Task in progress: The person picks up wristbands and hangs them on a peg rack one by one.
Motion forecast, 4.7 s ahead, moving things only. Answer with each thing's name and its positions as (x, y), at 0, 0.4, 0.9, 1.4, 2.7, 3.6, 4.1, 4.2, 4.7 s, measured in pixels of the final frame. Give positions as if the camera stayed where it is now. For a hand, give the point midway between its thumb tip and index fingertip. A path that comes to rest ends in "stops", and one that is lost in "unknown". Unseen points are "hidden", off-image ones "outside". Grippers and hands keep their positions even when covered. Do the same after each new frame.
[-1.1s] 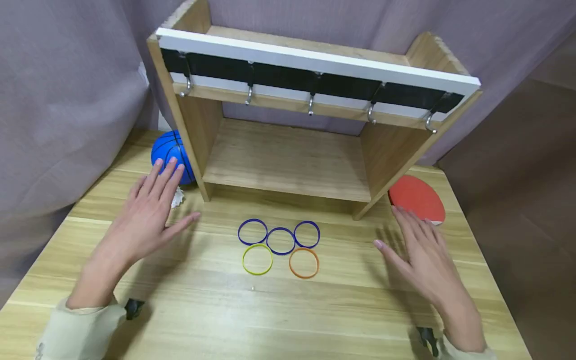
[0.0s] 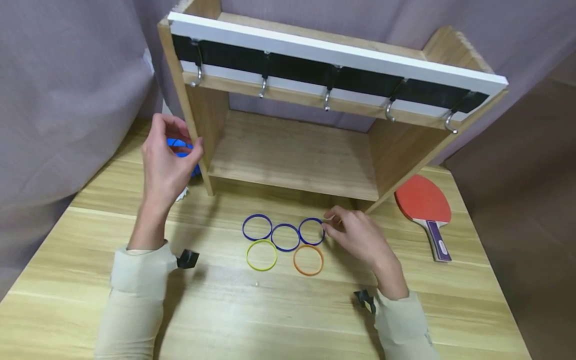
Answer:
blue wristband: (311, 231) (312, 231) (316, 228) (312, 231) (196, 100) stops
right hand: (333, 223) (334, 229) (335, 220) (326, 226) (241, 106) (272, 134) (321, 222) (324, 233) (325, 249)

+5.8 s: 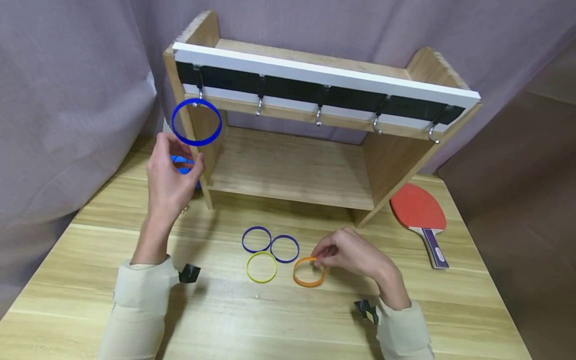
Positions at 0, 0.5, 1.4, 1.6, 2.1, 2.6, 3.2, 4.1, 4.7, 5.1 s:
orange wristband: (309, 272) (270, 241) (257, 123) (257, 126) (260, 130) (256, 128) stops
blue wristband: (284, 249) (284, 249) (284, 249) (284, 249) (284, 249) (284, 249) (284, 249) (292, 249) (289, 247) (310, 141)
right hand: (324, 262) (301, 228) (294, 133) (294, 135) (295, 138) (307, 207) (309, 243) (311, 237) (307, 236) (344, 152)

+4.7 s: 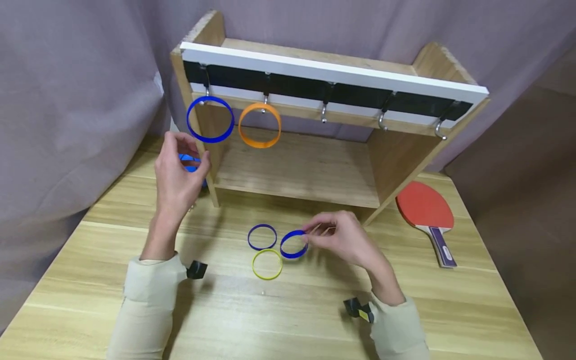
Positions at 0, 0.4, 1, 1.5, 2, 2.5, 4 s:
blue wristband: (294, 244) (315, 139) stops
yellow wristband: (267, 264) (267, 264) (267, 264) (267, 264) (267, 264) (267, 264) (347, 176)
right hand: (312, 233) (349, 150) (353, 141) (352, 144) (324, 188) (289, 249) (379, 164)

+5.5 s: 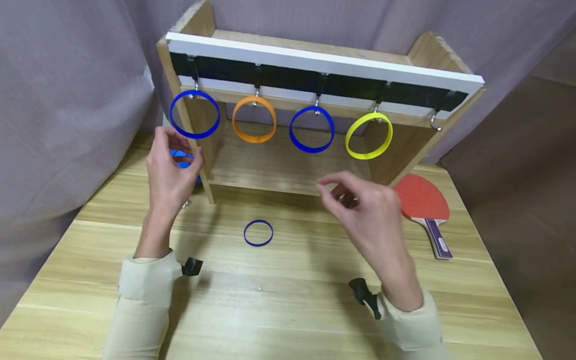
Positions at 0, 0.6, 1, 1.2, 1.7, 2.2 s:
blue wristband: (258, 233) (258, 233) (264, 235) (272, 235) (290, 240) (373, 179)
right hand: (329, 187) (279, 226) (287, 228) (294, 228) (304, 224) (400, 167)

